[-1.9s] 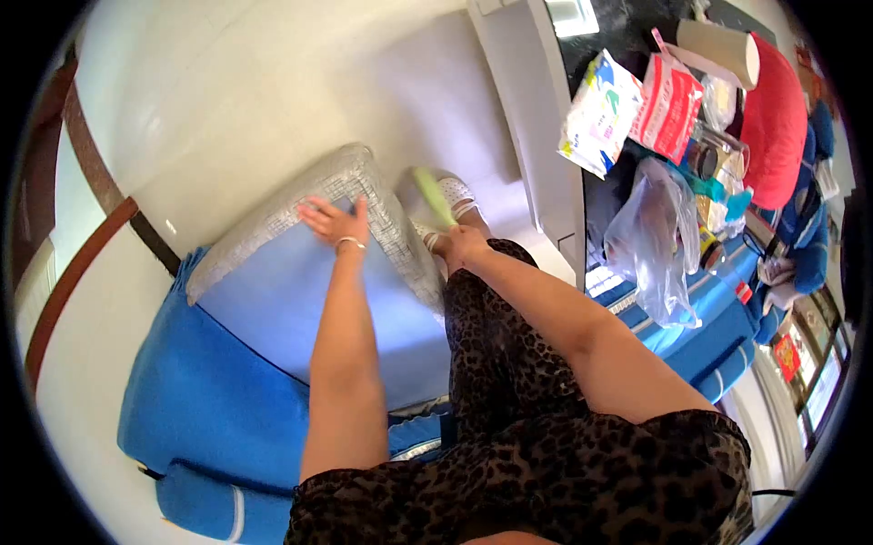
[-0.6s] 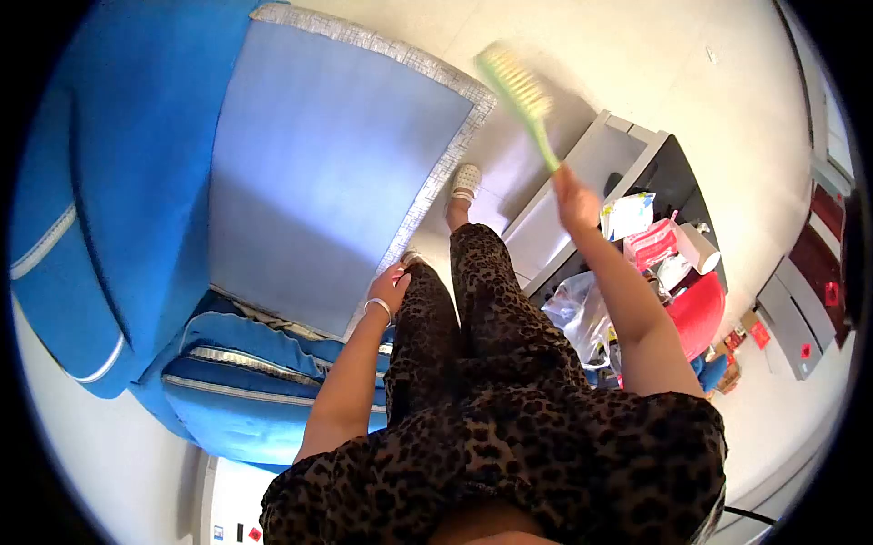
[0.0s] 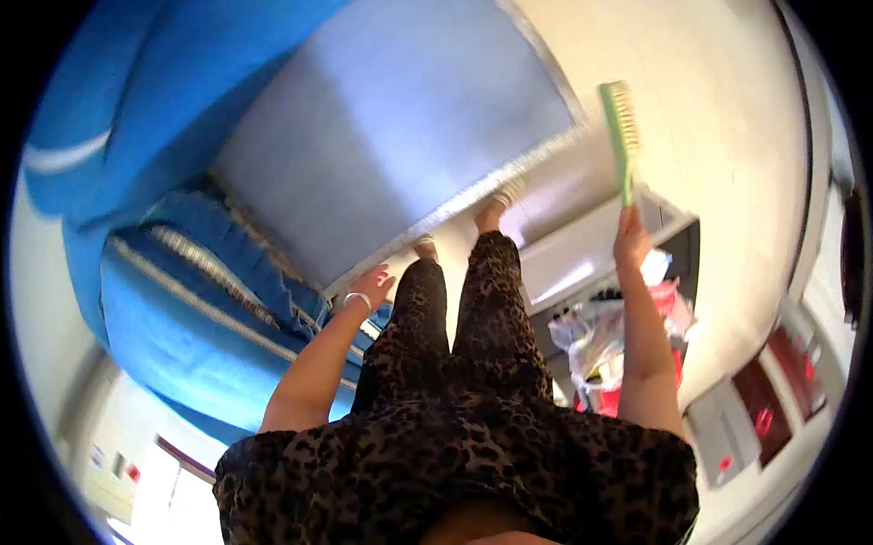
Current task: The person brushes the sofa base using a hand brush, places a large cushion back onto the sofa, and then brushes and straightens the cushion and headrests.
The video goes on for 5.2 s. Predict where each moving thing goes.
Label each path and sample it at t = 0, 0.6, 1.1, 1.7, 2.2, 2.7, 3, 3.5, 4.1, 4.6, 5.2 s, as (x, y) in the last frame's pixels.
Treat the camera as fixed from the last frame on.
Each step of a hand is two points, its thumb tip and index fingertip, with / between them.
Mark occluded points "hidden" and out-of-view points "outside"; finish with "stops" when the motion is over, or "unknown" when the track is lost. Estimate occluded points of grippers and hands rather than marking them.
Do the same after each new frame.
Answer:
light green hand brush: (623, 147) (253, 191) (323, 256) (350, 355) (425, 190) (289, 144) (293, 111) (355, 46) (434, 18) (603, 97) (375, 207)
left hand: (393, 280)/(386, 267) (378, 321)/(373, 310) (390, 341)/(388, 332) (396, 332)/(396, 326) (399, 329)/(398, 321) (364, 295)/(364, 285) (346, 299)/(345, 290) (349, 281)/(348, 270) (401, 236)/(402, 228) (406, 247)/(404, 239) (349, 287)/(349, 278)
right hand: (623, 213)/(632, 205) (290, 212)/(294, 205) (349, 270)/(356, 268) (364, 333)/(360, 327) (491, 188)/(478, 177) (334, 156)/(334, 147) (321, 109)/(329, 101) (414, 60)/(431, 54) (455, 72)/(462, 71) (622, 156)/(628, 165) (454, 236)/(475, 226)

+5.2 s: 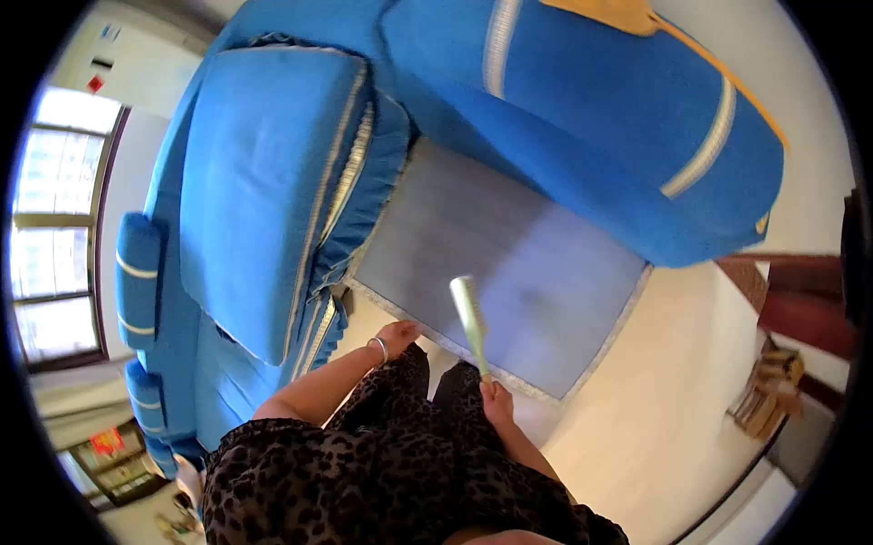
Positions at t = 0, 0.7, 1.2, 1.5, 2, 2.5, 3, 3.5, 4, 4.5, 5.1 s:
light green hand brush: (472, 327) (349, 33) outside outside outside outside outside outside outside outside hidden
large blue seat cushion with ruffled trim: (266, 198) (266, 198) (266, 198) (266, 198) (269, 184) (284, 195) (312, 240) (361, 287) (441, 313) (494, 278) (478, 259)
left hand: (416, 335)/(415, 327) (301, 287)/(305, 280) (213, 267)/(201, 264) (218, 309)/(219, 328) (215, 315)/(231, 317) (216, 318)/(232, 316) (199, 348)/(203, 354) (170, 309)/(181, 323) (261, 213)/(257, 209) (347, 205)/(325, 194) (340, 224)/(323, 221)
right hand: (482, 384)/(488, 389) (363, 85)/(372, 76) (376, 4)/outside (371, 6)/outside (287, 58)/(311, 42) (318, 63)/(344, 67) (416, 132)/(436, 151) (568, 284)/(568, 300) (622, 430)/(606, 438) (614, 396)/(625, 400) (603, 362)/(623, 375)

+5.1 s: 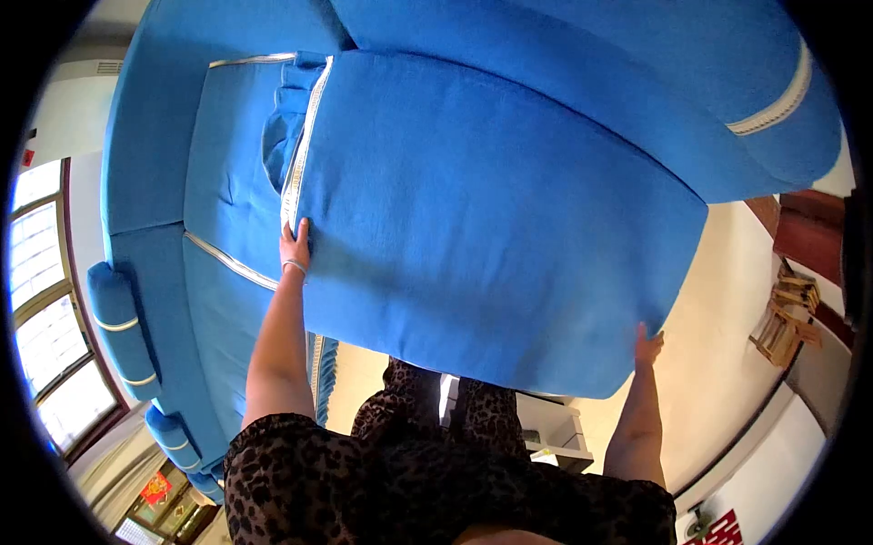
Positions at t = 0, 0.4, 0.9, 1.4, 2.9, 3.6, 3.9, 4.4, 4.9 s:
large blue seat cushion with ruffled trim: (484, 225) (482, 225) (494, 245) (539, 234) (607, 335) (492, 225) (497, 226) (501, 228) (505, 227)
left hand: (305, 220)/(286, 220) (289, 195)/(305, 201) unknown
right hand: (641, 323)/(662, 333) (673, 299)/(669, 302) (703, 325)/(690, 320) (721, 393)/(718, 384) (709, 441)/(700, 434) (708, 322)/(696, 319) (700, 325)/(688, 324) (669, 295)/(673, 304) (690, 277)/(684, 282)

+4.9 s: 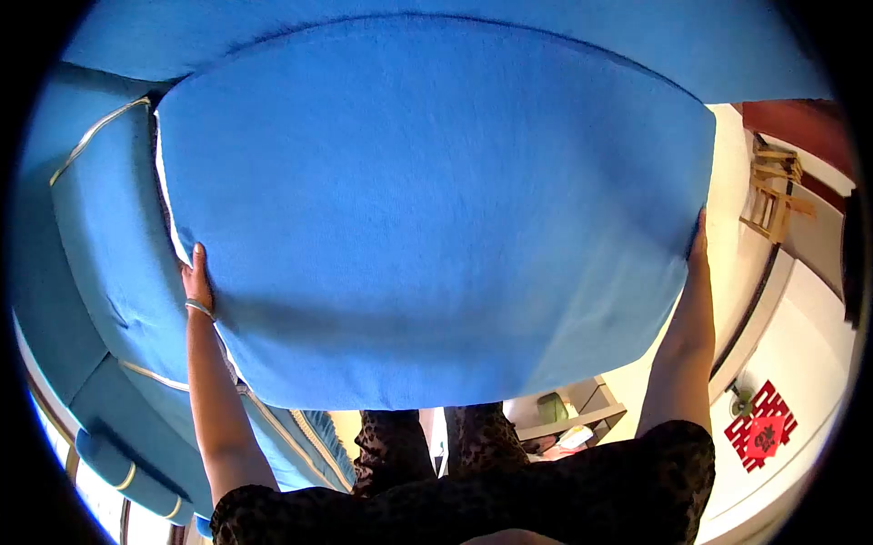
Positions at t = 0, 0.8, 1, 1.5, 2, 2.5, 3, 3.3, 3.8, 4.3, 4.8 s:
large blue seat cushion with ruffled trim: (436, 211) (398, 220) stops
left hand: (194, 245)/(195, 243) (191, 148)/(155, 127) (213, 125)/(175, 107) (247, 280)/(204, 255) unknown
right hand: (703, 209)/(690, 210) (640, 131)/(675, 114) (592, 86)/(634, 67) (548, 197)/(592, 168) (471, 270)/(524, 241) (376, 287)/(403, 238) (290, 344)/(270, 292) (127, 317)/(103, 287) (178, 418)/(170, 405) (156, 278)/(186, 252) (79, 282)/(59, 264)

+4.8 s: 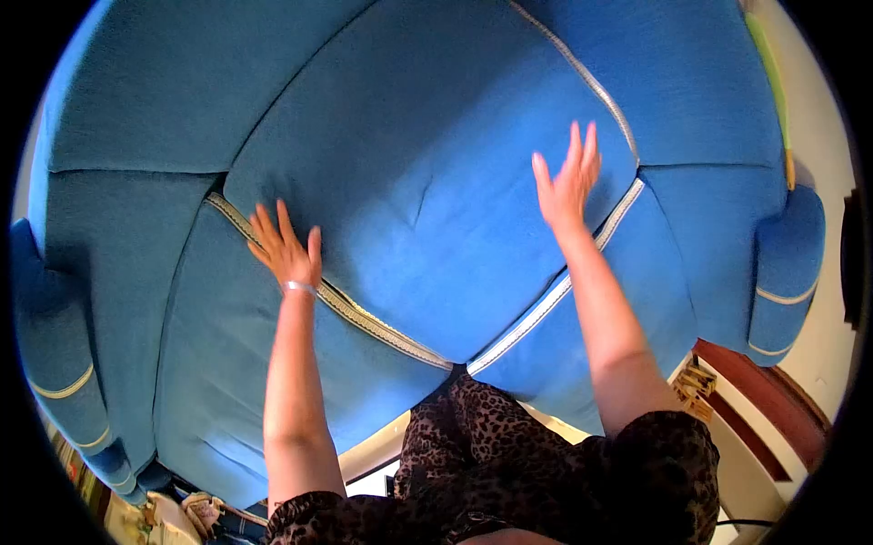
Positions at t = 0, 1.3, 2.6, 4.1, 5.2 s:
large blue seat cushion with ruffled trim: (614, 320) (614, 320) (614, 320) (595, 314) (573, 298)
left hand: (316, 227)/(278, 202) (306, 209)/(266, 176) (305, 199)/(270, 181) (597, 200)/(560, 207) (677, 299)/(687, 283)
right hand: (537, 158)/(578, 126) (263, 134)/(269, 102) (559, 371)/(579, 359) (667, 369)/(654, 377) (681, 301)/(692, 295)

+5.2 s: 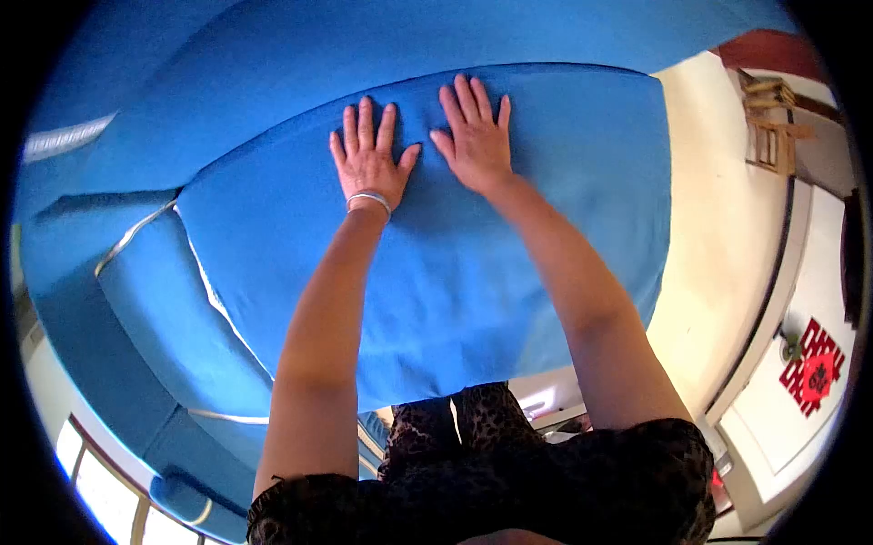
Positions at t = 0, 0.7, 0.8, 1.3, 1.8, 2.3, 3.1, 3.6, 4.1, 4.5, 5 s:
light green hand brush: hidden hidden hidden hidden hidden hidden hidden hidden (78, 293) (296, 463) (226, 384)
left hand: (415, 142)/(390, 104) (317, 363)/(285, 352) (288, 375)/(257, 375) (270, 389)/(247, 388) (233, 410)/(218, 410) (238, 404)/(222, 401) (239, 405)/(218, 407) (306, 443)/(284, 432) (303, 447)/(308, 436) (352, 467)/(359, 461) (307, 455)/(313, 444)
right hand: (438, 127)/(449, 87) (449, 218)/(454, 177) (450, 216)/(452, 179) (318, 336)/(318, 310) (223, 363)/(201, 351) (208, 403)/(192, 396) (260, 455)/(244, 437) unknown

